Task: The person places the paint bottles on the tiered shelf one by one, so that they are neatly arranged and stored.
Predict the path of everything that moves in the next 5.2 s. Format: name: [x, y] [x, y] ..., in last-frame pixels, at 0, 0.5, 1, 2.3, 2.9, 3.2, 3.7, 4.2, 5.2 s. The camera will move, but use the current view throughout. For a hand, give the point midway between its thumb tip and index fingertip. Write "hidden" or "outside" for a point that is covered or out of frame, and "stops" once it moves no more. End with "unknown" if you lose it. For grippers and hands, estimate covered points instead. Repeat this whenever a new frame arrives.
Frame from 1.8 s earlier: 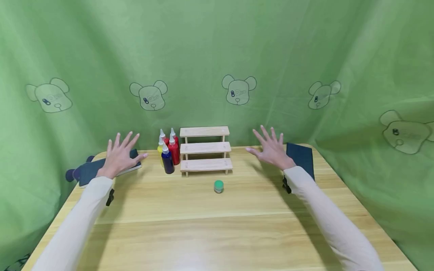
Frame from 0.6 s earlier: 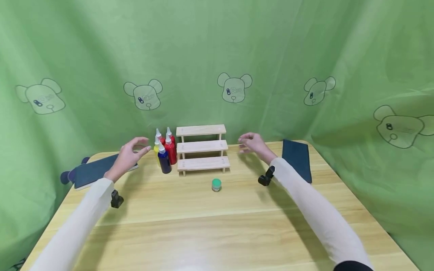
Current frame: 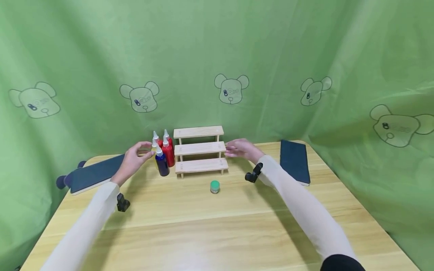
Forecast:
yellow paint bottle: [154, 151] [154, 151] [156, 152] [145, 127] [170, 120] [185, 119] [200, 119] [210, 119] [210, 118]
left hand: [165, 148] [166, 149] [167, 151] [154, 122] [180, 113] [195, 113] [210, 113] [222, 114] [220, 113]

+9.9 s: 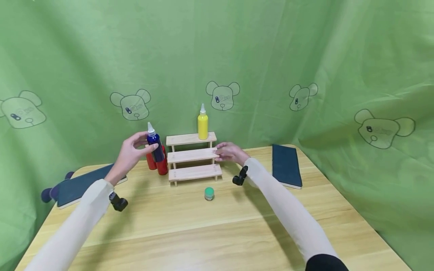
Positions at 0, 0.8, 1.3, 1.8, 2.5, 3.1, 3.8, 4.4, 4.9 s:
dark blue paint bottle: [155, 146] [165, 133] [175, 128] [184, 127] [190, 126] stops
left hand: [166, 139] [176, 126] [185, 121] [193, 120] [200, 120] [200, 120] [191, 123] [167, 134] [167, 146]

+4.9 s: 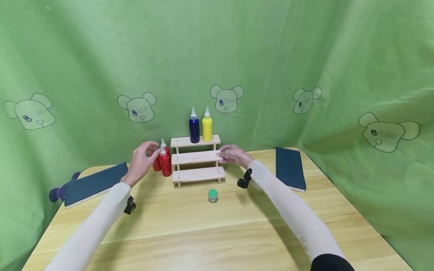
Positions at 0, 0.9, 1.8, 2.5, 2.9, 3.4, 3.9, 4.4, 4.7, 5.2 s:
red paint bottle: [165, 164] [166, 164] [165, 166] [165, 166] [165, 167] [162, 159] [163, 149] [170, 135] [172, 130] [177, 130]
left hand: [172, 148] [176, 158] [177, 159] [176, 160] [175, 160] [173, 152] [174, 140] [180, 127] [183, 122] [188, 122]

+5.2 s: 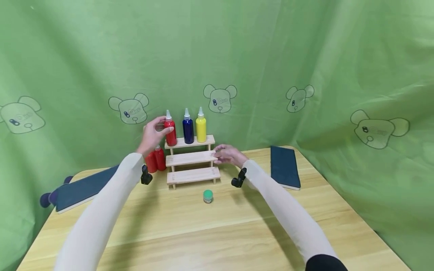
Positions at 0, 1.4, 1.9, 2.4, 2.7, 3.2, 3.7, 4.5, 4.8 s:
left hand: [181, 122] [182, 124] [177, 124] [163, 131] [159, 138] [158, 147] [160, 154] stops

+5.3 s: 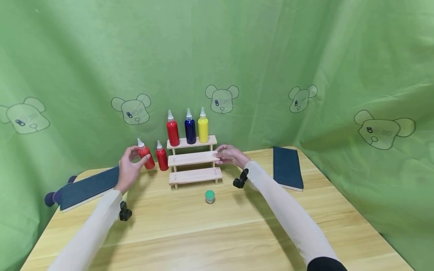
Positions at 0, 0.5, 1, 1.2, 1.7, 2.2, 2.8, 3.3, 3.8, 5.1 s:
orange-red paint bottle: [146, 156] [151, 149] [168, 146] [176, 145] [192, 146] [201, 146] stops
left hand: [157, 151] [162, 143] [179, 140] [186, 140] [203, 141] [212, 140] [215, 140] [215, 141] [208, 142] [169, 146]

